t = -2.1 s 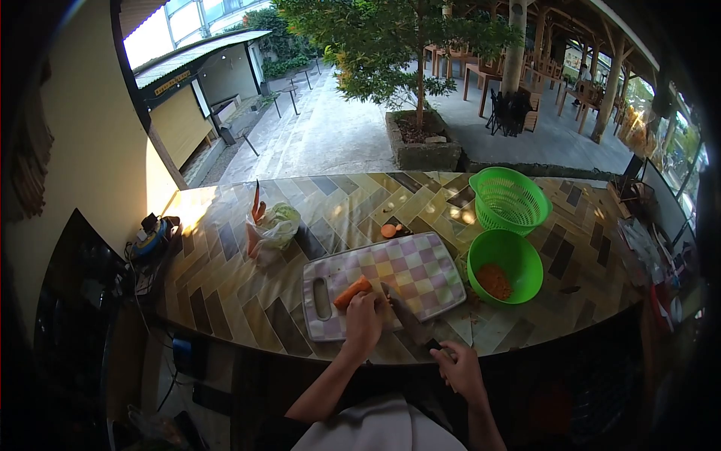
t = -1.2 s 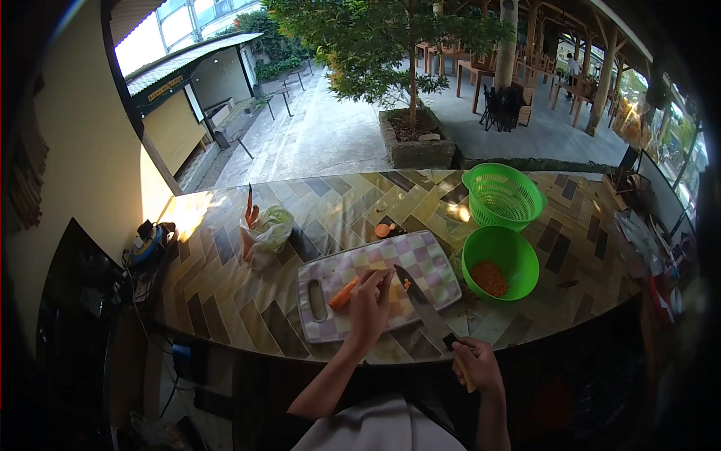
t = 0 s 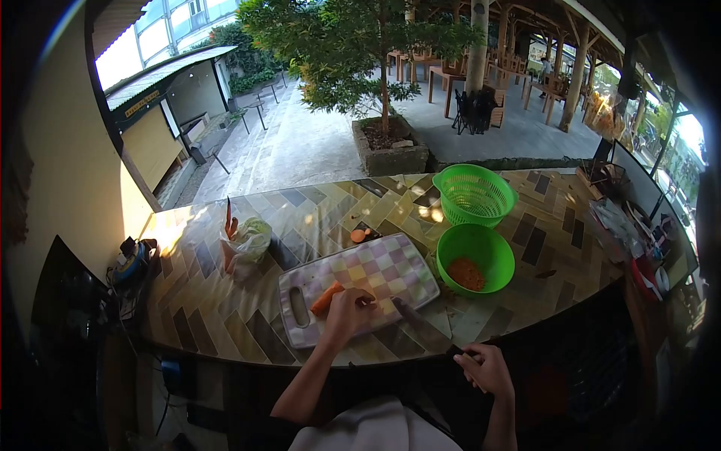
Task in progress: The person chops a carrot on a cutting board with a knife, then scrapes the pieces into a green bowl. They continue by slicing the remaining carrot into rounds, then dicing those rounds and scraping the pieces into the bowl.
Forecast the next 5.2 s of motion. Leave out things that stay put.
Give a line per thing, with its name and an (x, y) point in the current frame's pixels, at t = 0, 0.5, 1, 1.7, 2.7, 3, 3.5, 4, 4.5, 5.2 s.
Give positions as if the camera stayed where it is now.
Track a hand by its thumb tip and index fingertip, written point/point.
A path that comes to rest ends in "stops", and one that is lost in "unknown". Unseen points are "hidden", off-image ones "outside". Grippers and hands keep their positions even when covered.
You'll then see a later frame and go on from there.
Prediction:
kitchen knife: (430, 331) (416, 312) (384, 292) (380, 294) (377, 292) (376, 292) (371, 288) (375, 294) (369, 288) (382, 305)
peeled carrot piece: (326, 298) (328, 296) (350, 289) stops
left hand: (381, 305)/(373, 299) (340, 292)/(333, 277) (361, 293)/(360, 278) (363, 292)/(360, 278) (361, 292)/(359, 277) (362, 292)/(359, 277) (361, 296)/(359, 277) stops
right hand: (456, 358)/(459, 356) (440, 343)/(441, 340) (400, 325)/(403, 319) (393, 320)/(401, 321) (392, 318)/(401, 323) (391, 319)/(401, 323) (381, 308)/(390, 309) (386, 316)/(395, 318) (378, 310)/(386, 312) (392, 327)/(401, 329)

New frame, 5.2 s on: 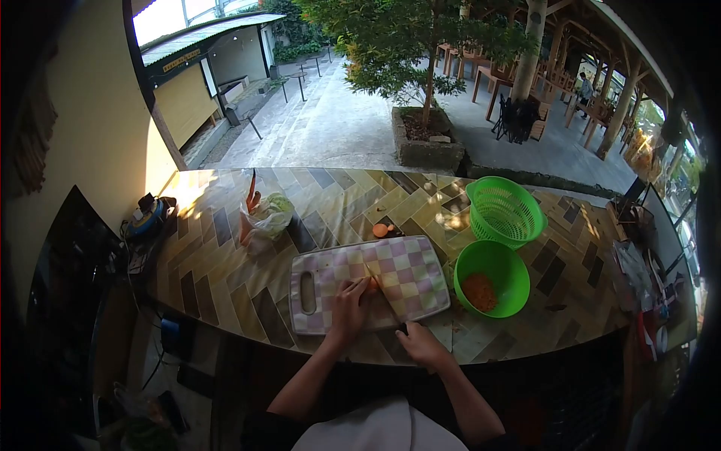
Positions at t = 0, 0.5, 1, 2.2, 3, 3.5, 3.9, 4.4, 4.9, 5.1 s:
kitchen knife: (391, 307) (398, 304) (404, 292) (391, 300) (386, 304) (382, 292) (383, 303) (382, 297) (379, 295) (378, 289)
peeled carrot piece: (362, 288) (353, 292) (339, 275) (334, 271) stops
left hand: (371, 294)/(369, 278) (364, 306)/(366, 289) (351, 280)/(351, 264) (371, 291)/(366, 292) (370, 298)/(372, 291) stops
right hand: (396, 331)/(404, 334) (404, 329)/(409, 335) (417, 315)/(420, 323) (406, 328)/(411, 333) (398, 331)/(406, 336) (392, 316)/(400, 323) (389, 327)/(399, 330) (389, 322)/(398, 328) (383, 319)/(392, 321) (382, 312)/(391, 316)

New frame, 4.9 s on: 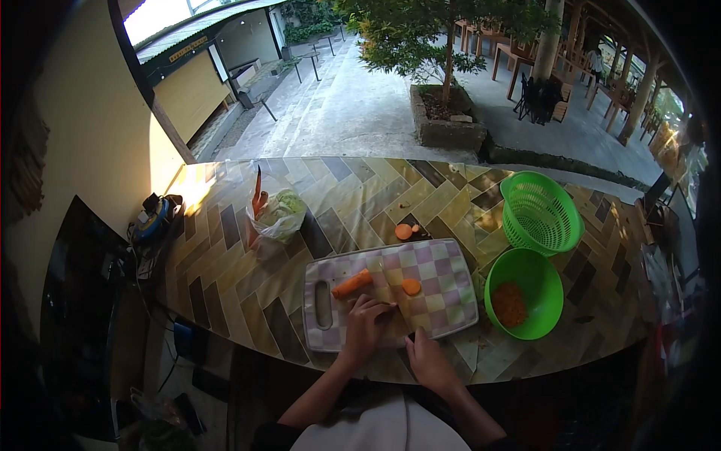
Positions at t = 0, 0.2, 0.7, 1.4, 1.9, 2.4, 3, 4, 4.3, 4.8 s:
kitchen knife: (402, 310) (401, 304) (403, 316) (402, 313) (395, 308) (400, 312) (399, 312) (424, 334) (425, 335) (430, 314)
left hand: (393, 313)/(393, 306) (391, 313)/(392, 305) (389, 312)/(391, 306) (387, 313)/(390, 305) (387, 312)/(389, 306) (386, 312)/(389, 306) (386, 314)/(389, 305) (412, 327)/(419, 313) (412, 315)/(416, 306) (386, 318)/(390, 307)
right hand: (405, 338)/(415, 338) (404, 330)/(414, 333) (407, 343)/(417, 345) (407, 340)/(416, 340) (402, 335)/(414, 336) (407, 339)/(417, 341) (404, 335)/(414, 334) (435, 355)/(444, 340) (437, 359)/(448, 345) (444, 352)/(460, 339)

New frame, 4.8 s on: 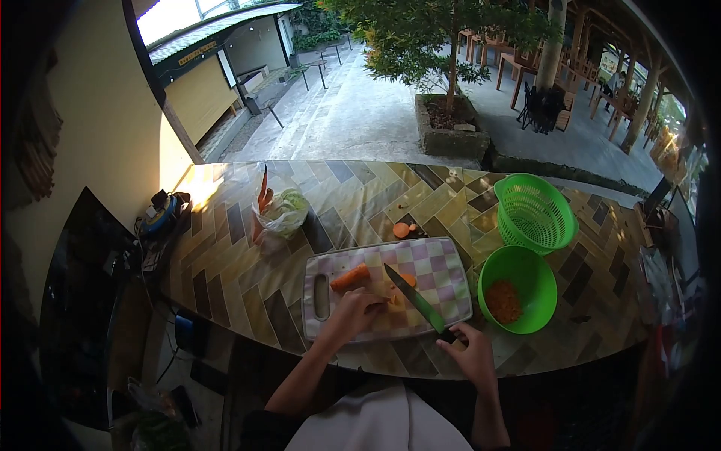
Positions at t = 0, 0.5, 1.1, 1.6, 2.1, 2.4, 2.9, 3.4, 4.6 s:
kitchen knife: (424, 307) (419, 310) (419, 316) (417, 331) (410, 335) (411, 338) (407, 340) (407, 338) (404, 343)
carrot slice bits: (391, 301) (387, 302) (385, 302) (386, 310) (384, 318) stops
left hand: (381, 309)/(385, 299) (376, 306)/(380, 299) (376, 313)/(382, 305) (377, 318)/(381, 312) (376, 327)/(377, 321) stops
right hand: (437, 344)/(453, 332) (433, 346)/(447, 335) (432, 351)/(446, 340) (436, 360)/(439, 366) (427, 364)/(435, 361) (428, 364)/(435, 362) (423, 365)/(431, 361) stops

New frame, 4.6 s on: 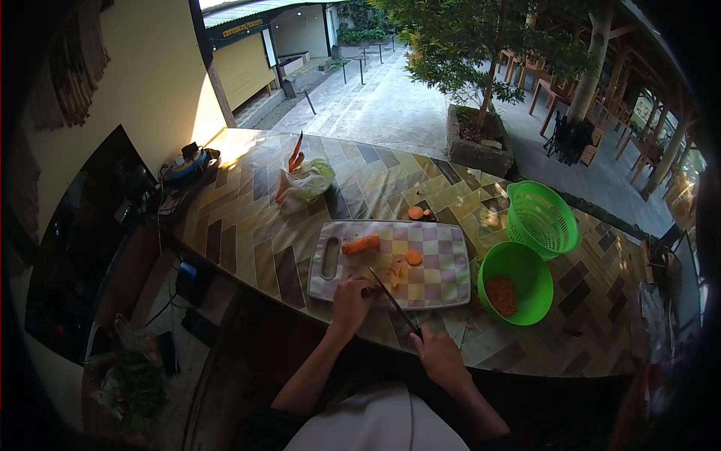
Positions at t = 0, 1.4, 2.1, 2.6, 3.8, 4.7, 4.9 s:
kitchen knife: (401, 312) (414, 299) (415, 305) (413, 310) (419, 297) (423, 302) (423, 303)
left hand: (376, 292)/(377, 287) (378, 286)/(373, 285) (388, 291)/(390, 284) (394, 290)/(389, 288) (387, 276)/(386, 272) (388, 274)/(390, 272) (389, 272)/(392, 267)
right hand: (413, 336)/(425, 338) (430, 328)/(438, 338) (430, 331)/(440, 338) (426, 336)/(436, 339) (431, 325)/(437, 335) stops

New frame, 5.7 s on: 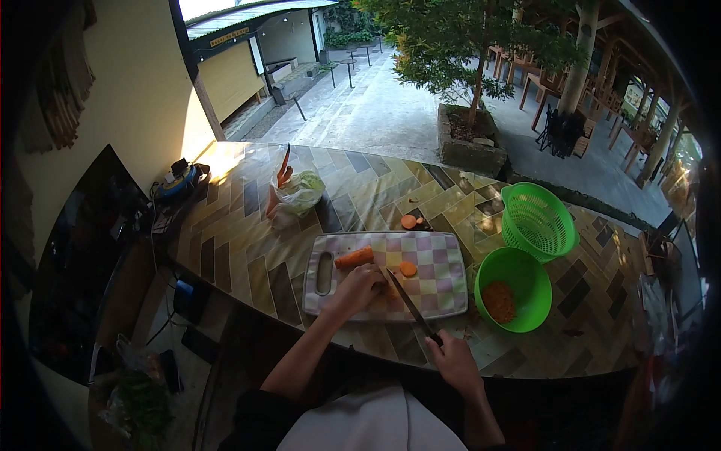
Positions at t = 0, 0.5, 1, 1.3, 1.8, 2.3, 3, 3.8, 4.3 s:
kitchen knife: (416, 313) (414, 316) (412, 318) (408, 311) (409, 314) (401, 305) (414, 308) (419, 320) (424, 311)
left hand: (380, 288)/(385, 284) (384, 294)/(386, 290) (384, 295)/(388, 289) (383, 296)/(387, 291) (380, 295)/(385, 287) (380, 296)/(384, 288) (384, 278)/(378, 271) (379, 271)/(375, 265) (391, 280)/(385, 276)
right hand: (428, 338)/(437, 347) (422, 340)/(433, 346) (421, 342)/(432, 348) (417, 334)/(429, 340) (420, 338)/(431, 344) (407, 329)/(420, 332) (423, 335)/(437, 331) (435, 348)/(449, 344) (439, 337)/(439, 350)

